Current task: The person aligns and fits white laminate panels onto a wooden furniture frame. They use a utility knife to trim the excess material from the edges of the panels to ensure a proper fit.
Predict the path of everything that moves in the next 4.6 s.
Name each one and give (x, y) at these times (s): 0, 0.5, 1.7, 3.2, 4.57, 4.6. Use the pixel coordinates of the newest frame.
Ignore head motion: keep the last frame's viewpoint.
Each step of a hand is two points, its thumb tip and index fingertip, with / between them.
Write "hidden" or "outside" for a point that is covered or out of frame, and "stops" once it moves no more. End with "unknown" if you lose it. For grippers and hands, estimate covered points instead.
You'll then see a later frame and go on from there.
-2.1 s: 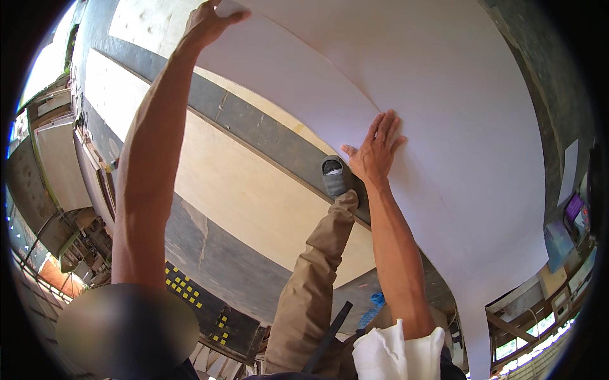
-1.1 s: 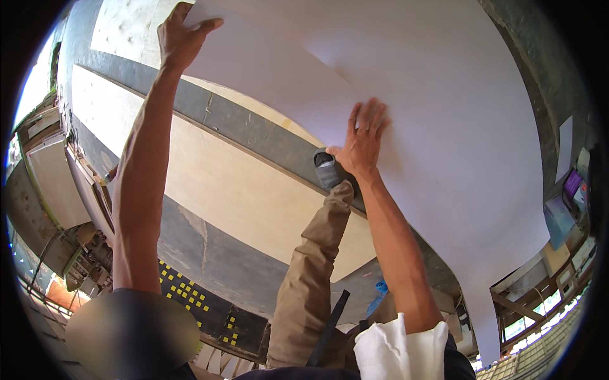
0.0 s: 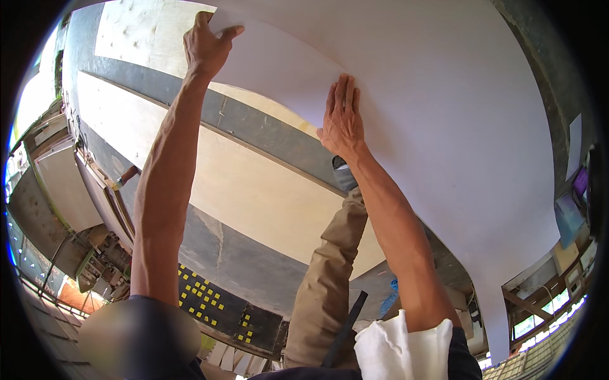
large white laminate sheet: (423, 104) (427, 101) (412, 90) (391, 80) (406, 86) (404, 85)
left hand: (243, 27)/(217, 22) (244, 23)/(219, 15) (247, 22)/(222, 9) (249, 30)/(229, 20) (242, 28)/(224, 28) (242, 28)/(224, 28)

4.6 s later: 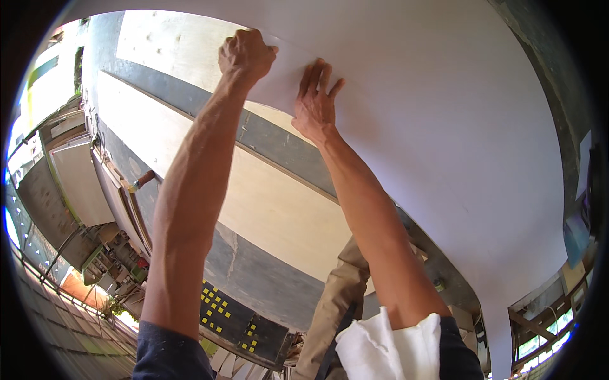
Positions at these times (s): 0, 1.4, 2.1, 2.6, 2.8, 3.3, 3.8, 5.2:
large white laminate sheet: (428, 114) (405, 99) (408, 102) (407, 101) (406, 100) (405, 101) (405, 105) (374, 36)
left hand: (274, 49)/(256, 48) (281, 51)/(261, 51) (277, 45)/(255, 49) (270, 34)/(251, 47) (269, 36)/(250, 49) (268, 34)/(248, 48) (269, 36)/(246, 45) (280, 58)/(270, 66)
right hand: (304, 109)/(311, 70) (284, 96)/(288, 56) (276, 96)/(285, 54) (273, 99)/(283, 55) (273, 101)/(282, 56) (272, 103)/(281, 56) (267, 105)/(281, 54) (293, 36)/(310, 39)

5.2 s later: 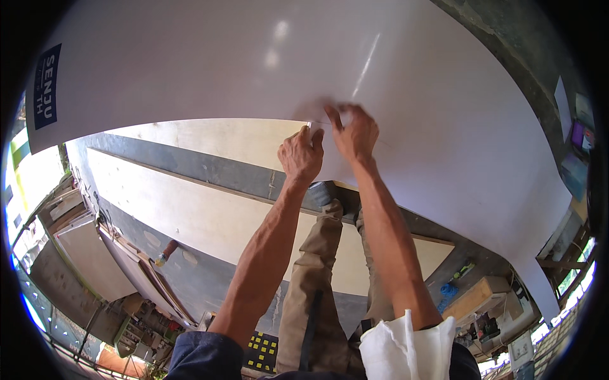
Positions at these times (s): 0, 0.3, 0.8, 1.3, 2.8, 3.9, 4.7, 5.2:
large white laminate sheet: (395, 100) (387, 87) (388, 90) (396, 92) (382, 103) (391, 98) stops
left hand: (321, 131)/(310, 139) (320, 132)/(310, 137) (319, 132)/(307, 140) (320, 131)/(307, 139) (320, 134)/(304, 141) (322, 135)/(302, 148) stops
right hand: (329, 110)/(340, 108) (248, 118)/(225, 98) (258, 104)/(191, 67) (260, 104)/(226, 48) (339, 137)/(394, 116) (336, 134)/(388, 108) (351, 136)/(390, 115) (353, 139)/(400, 123)

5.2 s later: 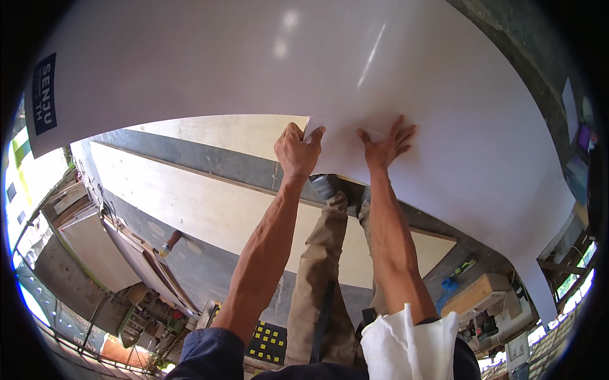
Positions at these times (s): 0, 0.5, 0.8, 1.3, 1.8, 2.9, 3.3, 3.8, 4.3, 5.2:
large white laminate sheet: (395, 95) (394, 93) (393, 93) (392, 92) (391, 92) (400, 95) (408, 95) (399, 68) (392, 70) (395, 105)
left hand: (324, 128)/(301, 143) (323, 128)/(301, 141) (320, 128)/(301, 140) (314, 118)/(299, 130) (316, 118)/(314, 115) (317, 115)/(313, 124) (316, 116)/(309, 115) (326, 117)/(311, 111) (317, 119)/(306, 112) (320, 127)/(313, 121)
right hand: (357, 132)/(405, 117) (349, 124)/(404, 117) (340, 126)/(397, 116) (320, 121)/(382, 104) (319, 116)/(380, 102) (318, 120)/(357, 69) (328, 99)/(335, 81) (290, 114)/(298, 107) (297, 107)/(308, 112) (351, 142)/(366, 145)

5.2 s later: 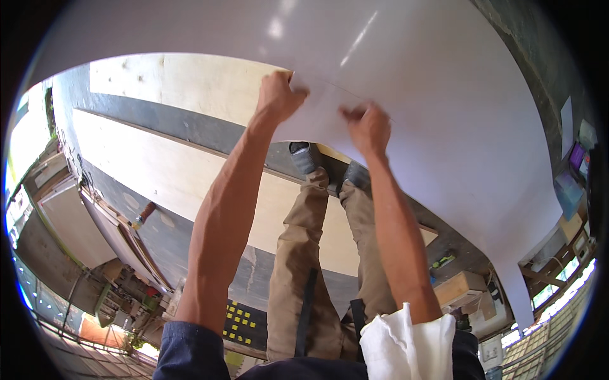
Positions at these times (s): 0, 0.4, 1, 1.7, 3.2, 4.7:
large white laminate sheet: (390, 76) (383, 83) (385, 82) (389, 81) (408, 132) (410, 121)
left hand: (305, 90)/(298, 84) (302, 101)/(291, 92) (292, 127)/(284, 119) (300, 136)/(282, 122) (314, 123)/(288, 111) (299, 128)/(282, 116)
right hand: (338, 110)/(353, 115) (304, 135)/(322, 139) (299, 136)/(315, 137) (314, 138)/(318, 139) (287, 128)/(267, 117) (309, 104)/(289, 108)

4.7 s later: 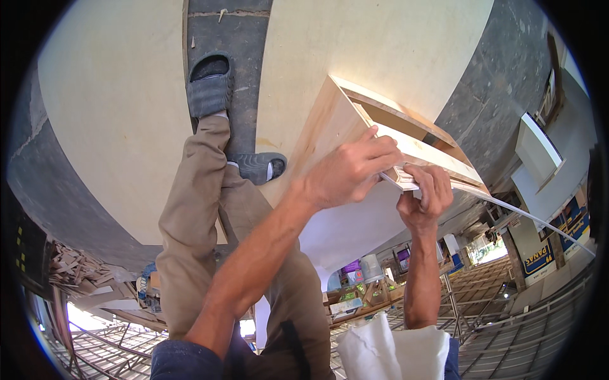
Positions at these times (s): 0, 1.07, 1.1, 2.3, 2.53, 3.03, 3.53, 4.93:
large white laminate sheet: (366, 218) (359, 221) (358, 221) (384, 218) (377, 215) (403, 206) (403, 206) (426, 175)
left hand: (374, 170)/(402, 161) (370, 169)/(397, 158) (371, 169)/(397, 158) (380, 180)/(407, 173) (379, 181)/(399, 175) (189, 116)/(197, 106) unknown
right hand: (408, 183)/(409, 167) (396, 179)/(402, 166) (398, 179)/(403, 166) (442, 183)/(445, 181) (439, 192)/(444, 182) (306, 298)/(310, 292) (326, 306)/(323, 300) (337, 168)/(313, 160)

